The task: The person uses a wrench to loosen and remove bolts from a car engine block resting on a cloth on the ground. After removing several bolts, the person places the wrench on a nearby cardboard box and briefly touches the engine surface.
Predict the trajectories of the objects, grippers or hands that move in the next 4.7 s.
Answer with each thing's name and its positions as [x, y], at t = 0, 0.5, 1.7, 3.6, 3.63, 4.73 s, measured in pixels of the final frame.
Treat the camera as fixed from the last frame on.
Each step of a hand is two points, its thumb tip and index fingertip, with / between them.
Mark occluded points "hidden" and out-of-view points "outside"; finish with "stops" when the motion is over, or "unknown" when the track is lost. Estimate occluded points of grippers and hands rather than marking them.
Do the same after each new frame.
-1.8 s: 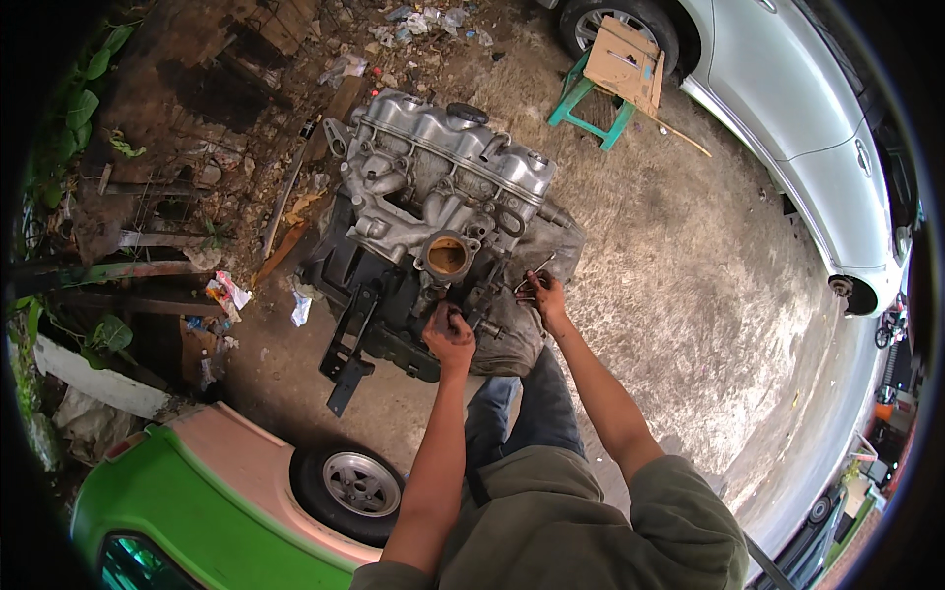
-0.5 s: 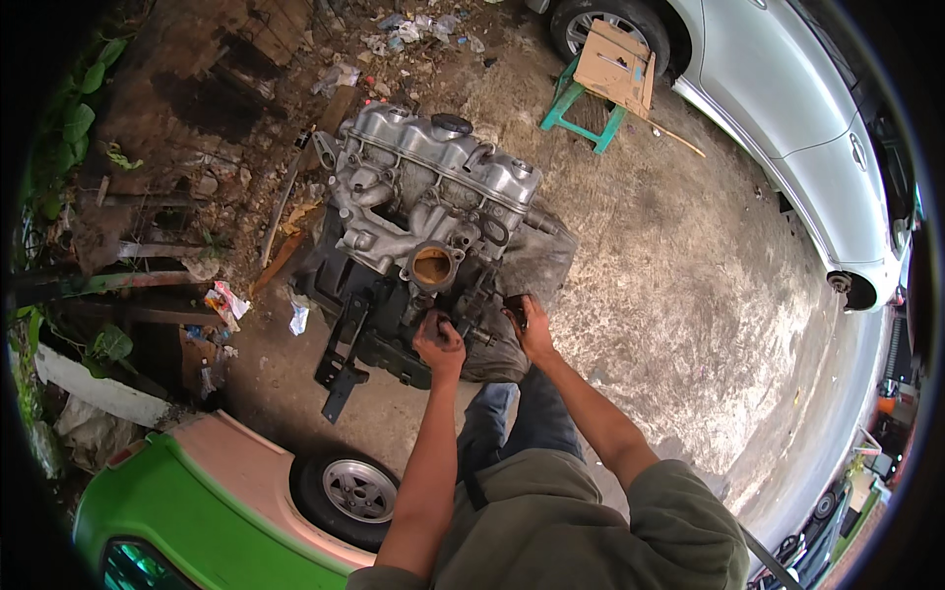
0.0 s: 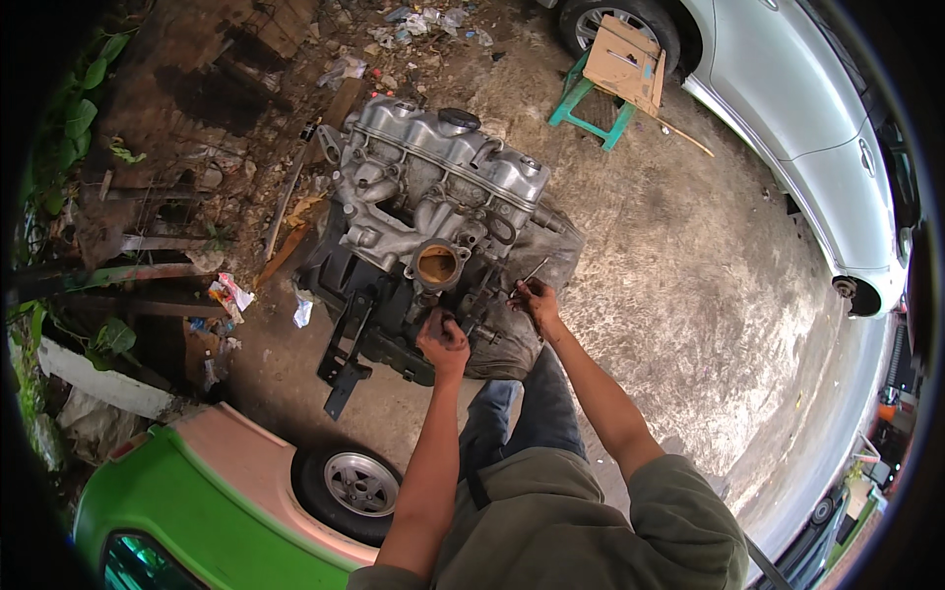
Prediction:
metal wrench: [530, 276] [535, 289] [518, 290] [516, 302] [516, 294] [526, 303]

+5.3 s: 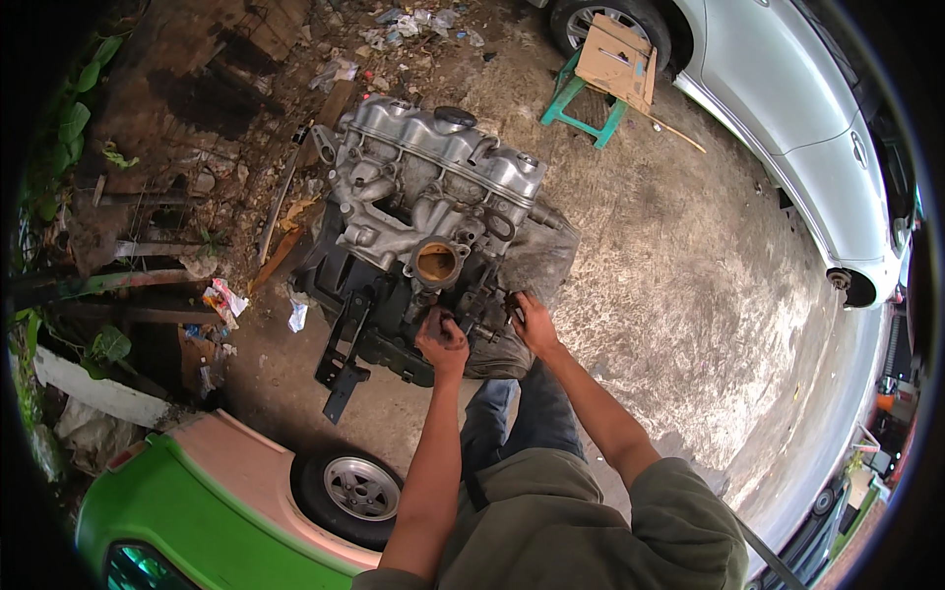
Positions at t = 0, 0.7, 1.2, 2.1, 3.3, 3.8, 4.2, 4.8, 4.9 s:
metal wrench: [511, 301] [540, 288] [515, 302] [511, 310] [521, 296] [512, 304] [511, 307] [522, 288] [526, 276]
right hand: [511, 315]/[514, 296] [533, 285]/[529, 290] [517, 305]/[518, 300] [511, 332]/[513, 308] [525, 300]/[520, 298] [512, 320]/[513, 302] [512, 326]/[510, 311] [511, 289]/[515, 287] [523, 265]/[521, 275]

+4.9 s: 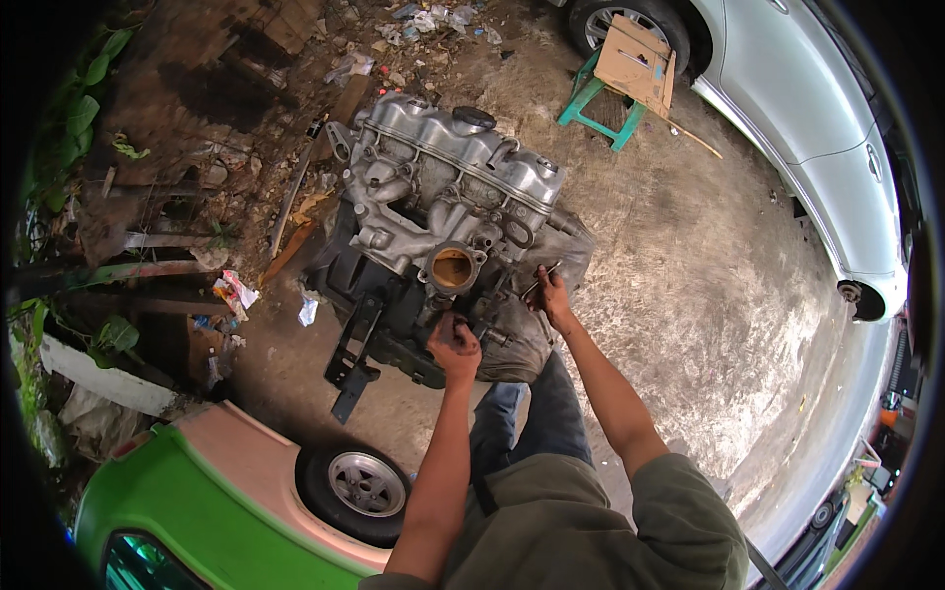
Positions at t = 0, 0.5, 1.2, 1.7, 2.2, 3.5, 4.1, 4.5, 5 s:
metal wrench: [540, 280] [546, 291] [528, 308] [525, 311] [523, 312] [521, 315] [537, 281] [545, 294] [530, 307]
right hand: [538, 268]/[535, 278] [550, 279]/[543, 289] [528, 318]/[528, 313] [525, 326]/[525, 320] [524, 328]/[522, 323] [514, 338]/[520, 319] [540, 257]/[539, 270] [543, 273]/[543, 284] [535, 318]/[529, 318]

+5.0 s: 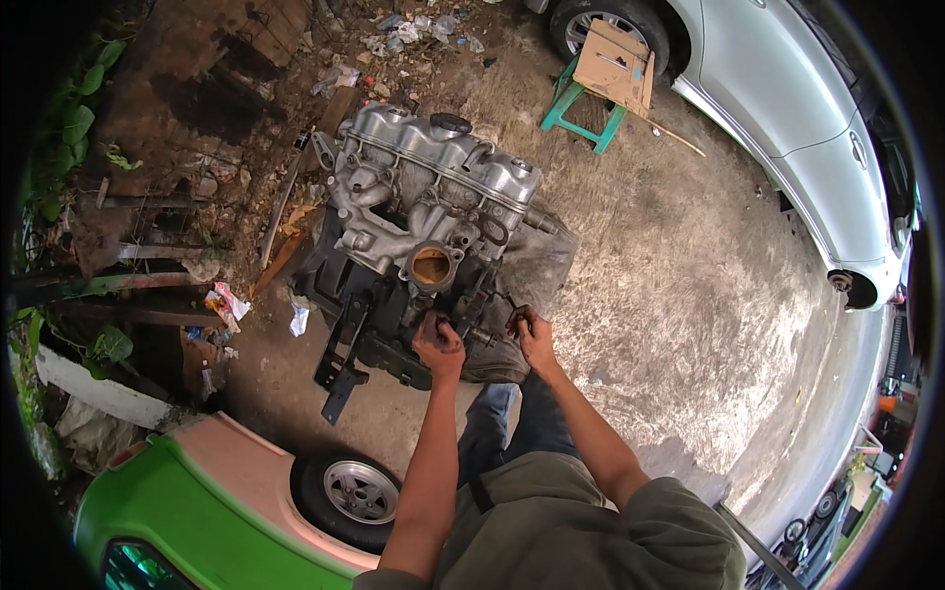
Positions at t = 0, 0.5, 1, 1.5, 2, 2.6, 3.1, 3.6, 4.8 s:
metal wrench: [514, 307] [513, 309] [510, 311] [508, 309] [507, 310] [522, 291] [530, 296] [515, 306] [520, 291]
right hand: [520, 318]/[514, 318] [513, 323]/[514, 315] [511, 331]/[511, 318] [512, 328]/[510, 322] [505, 326]/[506, 315] [519, 274]/[521, 280] [542, 290]/[531, 297] [521, 313]/[515, 313] [518, 280]/[515, 284]

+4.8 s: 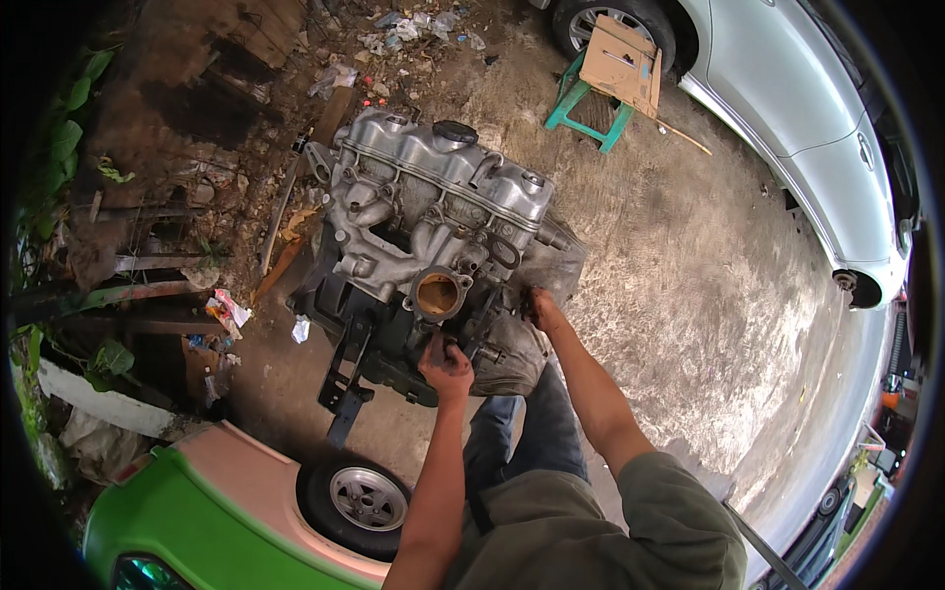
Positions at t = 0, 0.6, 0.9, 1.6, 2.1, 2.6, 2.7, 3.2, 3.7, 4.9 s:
metal wrench: [527, 301] [537, 310] [520, 320] [517, 321] [529, 296] [545, 303] [546, 307] [523, 318] [518, 320] [528, 306]
right hand: [525, 289]/[522, 294] [546, 308]/[536, 310] [526, 331]/[520, 330] [522, 333]/[517, 327] [536, 271]/[531, 282] [550, 283]/[550, 292] [558, 285]/[556, 294] [537, 319]/[528, 325] [522, 328]/[518, 330] [521, 299]/[518, 308]

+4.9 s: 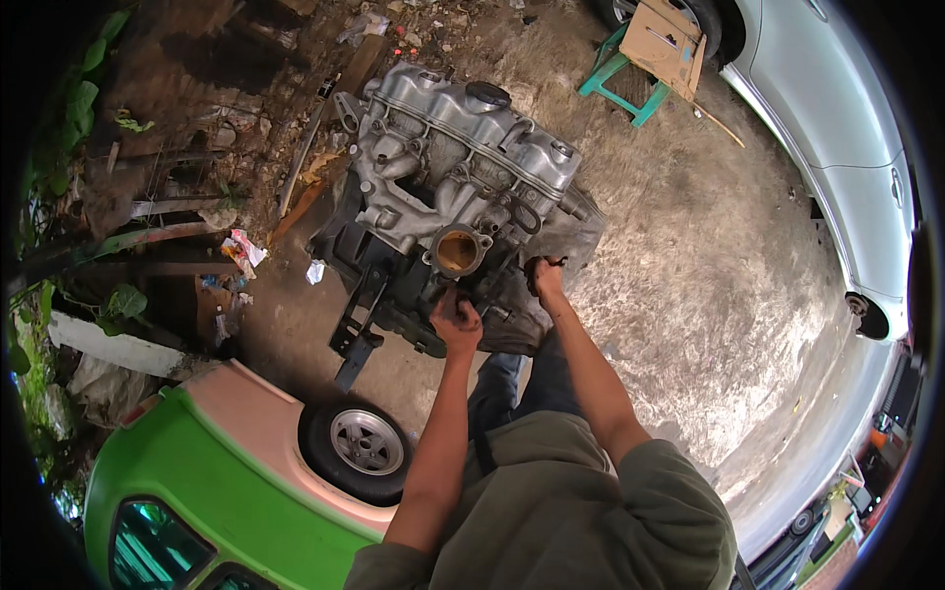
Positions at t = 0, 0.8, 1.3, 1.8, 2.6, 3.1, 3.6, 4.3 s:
metal wrench: [543, 264] [559, 244] [551, 259] [538, 266] [542, 255] [556, 240] [573, 232] [549, 246]
right hand: [537, 257]/[533, 265] [562, 234]/[555, 228] [560, 253]/[554, 247] [548, 263]/[541, 262] [559, 253]/[540, 260] [564, 236]/[559, 236] [576, 231]/[570, 231] [567, 226]/[551, 227]

